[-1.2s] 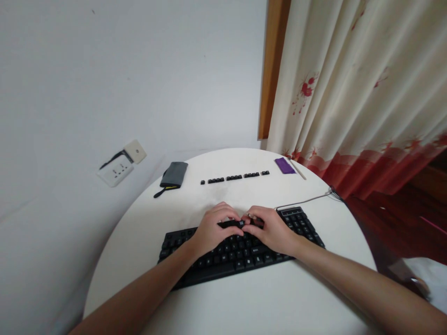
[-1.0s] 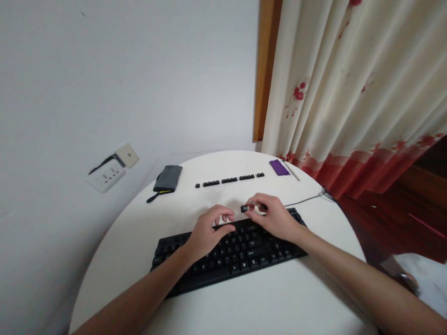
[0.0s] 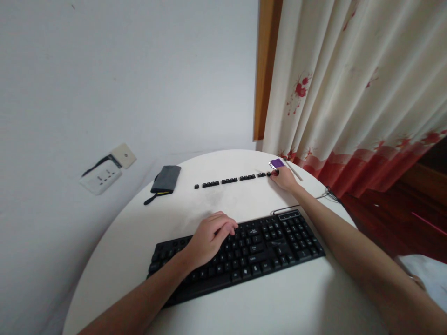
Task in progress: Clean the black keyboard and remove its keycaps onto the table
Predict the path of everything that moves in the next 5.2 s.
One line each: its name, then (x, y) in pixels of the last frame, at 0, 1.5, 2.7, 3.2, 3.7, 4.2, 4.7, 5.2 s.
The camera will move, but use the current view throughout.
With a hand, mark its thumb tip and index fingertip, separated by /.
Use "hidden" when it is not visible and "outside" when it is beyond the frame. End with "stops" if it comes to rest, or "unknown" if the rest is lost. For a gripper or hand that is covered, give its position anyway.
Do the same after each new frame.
black keyboard: (242, 253) (242, 253) (242, 253) (260, 254) (295, 240) stops
wire keycap puller: (275, 172) (274, 172) (295, 160) (260, 183) (224, 207) (220, 222) (220, 217) (225, 207)
left hand: (231, 223)/(237, 232) (232, 224)/(238, 232) (168, 220)/(171, 221) (181, 264)/(182, 244) (216, 244)/(215, 231) (216, 247)/(214, 237) (219, 244)/(215, 236) (221, 231)/(221, 226)
right hand: (272, 176)/(272, 175) (271, 176)/(271, 175) (289, 159)/(280, 163) (254, 185)/(247, 185) (216, 214)/(218, 216) (213, 224)/(213, 232) (213, 223)/(217, 232) (218, 209)/(223, 219)

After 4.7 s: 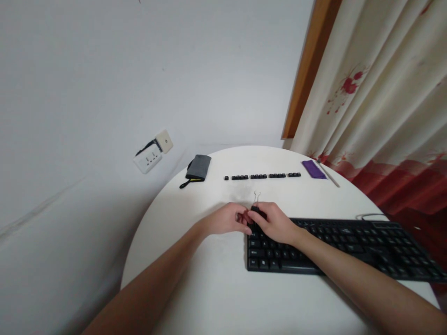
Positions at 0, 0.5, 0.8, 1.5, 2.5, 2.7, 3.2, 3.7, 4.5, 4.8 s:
wire keycap puller: (256, 209) (261, 200) (269, 193) (268, 193) (267, 199) (265, 200) (266, 201) (265, 201) (266, 200) (273, 193)
black keycap: hidden (254, 217) (259, 210) (258, 209) (239, 192) (224, 185) stops
left hand: (252, 236)/(247, 227) (255, 223)/(253, 219) (257, 214)/(257, 205) (256, 211)/(259, 209) (238, 196)/(236, 192) (225, 187)/(224, 185) (226, 187)/(225, 182) (225, 187)/(224, 179) (223, 186)/(222, 180) (221, 183)/(225, 181)
right hand: (250, 214)/(252, 224) (254, 202)/(258, 212) (263, 193)/(262, 202) (262, 194)/(263, 202) (258, 199)/(256, 204) (258, 198)/(256, 205) (258, 199)/(255, 207) (258, 200)/(256, 209) (258, 200)/(257, 207) (268, 193)/(260, 196)

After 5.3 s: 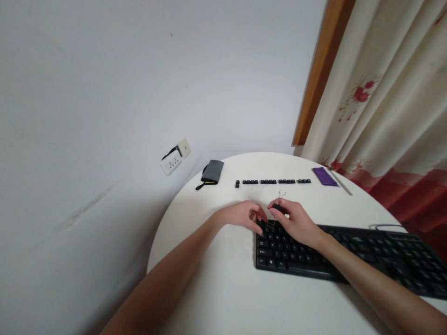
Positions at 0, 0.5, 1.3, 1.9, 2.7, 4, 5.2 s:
wire keycap puller: (278, 207) (269, 218) (274, 209) (287, 199) (286, 199) (289, 197) (286, 198)
black keycap: hidden hidden (268, 223) (272, 210) (273, 209) (269, 207) (241, 193)
left hand: (261, 237)/(264, 225) (261, 240)/(261, 227) (269, 233)/(267, 226) (272, 214)/(275, 208) (270, 212)/(274, 210) (269, 209)/(269, 204) (243, 194)/(243, 193)
right hand: (270, 210)/(268, 212) (264, 220)/(266, 227) (269, 211)/(272, 222) (282, 198)/(279, 206) (281, 199)/(276, 199) (284, 196)/(278, 201) (281, 198)/(276, 204)

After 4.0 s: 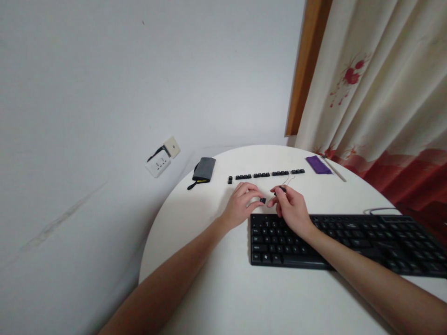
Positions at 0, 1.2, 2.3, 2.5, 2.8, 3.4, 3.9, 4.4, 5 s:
wire keycap puller: (282, 189) (278, 190) (277, 192) (276, 192) (276, 193) (276, 192) (278, 188) (241, 184) (239, 181)
black keycap: (263, 200) (235, 188) (235, 184) (235, 184) (235, 186) (235, 185) (234, 187) (234, 187) (234, 184)
left hand: (263, 202)/(262, 198) (237, 189)/(237, 188) (234, 188)/(235, 188) (233, 187)/(234, 182) (234, 188)/(235, 187) (234, 187)/(236, 185) (232, 186)/(233, 183) (218, 180)/(221, 177) (220, 181)/(221, 176)
right hand: (276, 188)/(272, 193) (274, 191)/(269, 197) (272, 193)/(267, 200) (271, 194)/(267, 200) (271, 194)/(266, 200) (271, 194)/(266, 201) (273, 189)/(267, 195) (239, 191)/(240, 190) (237, 187)/(239, 188)

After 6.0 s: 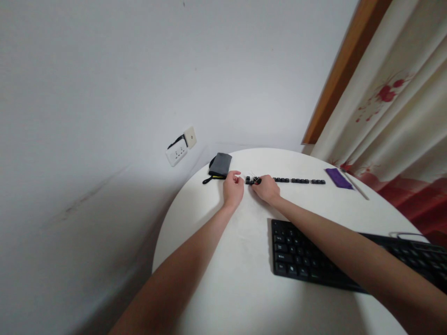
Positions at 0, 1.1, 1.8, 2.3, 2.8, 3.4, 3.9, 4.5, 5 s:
wire keycap puller: (258, 181) (258, 181) (277, 171) (311, 203) (305, 217) (303, 223) (300, 212) (298, 224) (299, 212)
left hand: (240, 179)/(241, 174) (240, 180)/(241, 175) (239, 180)/(240, 175) (242, 180)/(244, 175) (288, 230)/(286, 224) (293, 234)/(287, 231) stops
right hand: (255, 186)/(257, 186) (255, 186)/(256, 186) (273, 174)/(267, 180) (308, 205)/(303, 209) (302, 220)/(297, 225) (299, 224)/(294, 229) (296, 214)/(298, 225) (295, 228)/(294, 232) (296, 214)/(300, 227)

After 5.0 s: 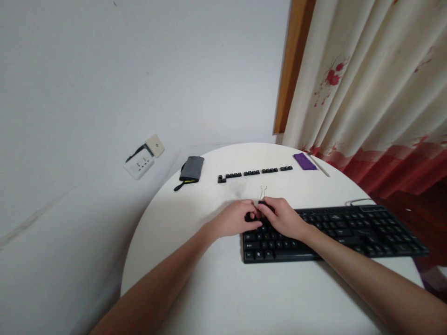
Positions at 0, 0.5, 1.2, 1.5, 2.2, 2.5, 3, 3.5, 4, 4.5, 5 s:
wire keycap puller: (262, 203) (265, 198) (273, 191) (273, 191) (272, 191) (273, 188) (271, 190) (258, 183) (241, 185) (236, 179) (235, 177)
black keycap: hidden (263, 216) (261, 207) (263, 208) (263, 211) (252, 197) (234, 191) (232, 191) (232, 191) (228, 184) (227, 182)
left hand: (260, 224)/(256, 221) (260, 223)/(257, 221) (260, 210)/(263, 204) (262, 211)/(266, 205) (262, 212)/(266, 211) (250, 198)/(253, 195) (233, 193)/(234, 182) (212, 180)/(213, 175) (210, 179)/(213, 174) (207, 177)/(212, 175) (207, 177)/(212, 175)
right hand: (259, 205)/(265, 216) (260, 200)/(265, 212) (269, 193)/(268, 199) (269, 194)/(269, 200) (269, 192)/(269, 202) (270, 188)/(270, 200) (267, 192)/(264, 198) (252, 188)/(250, 187) (238, 194)/(238, 194) (233, 187)/(235, 186) (232, 184)/(234, 183)

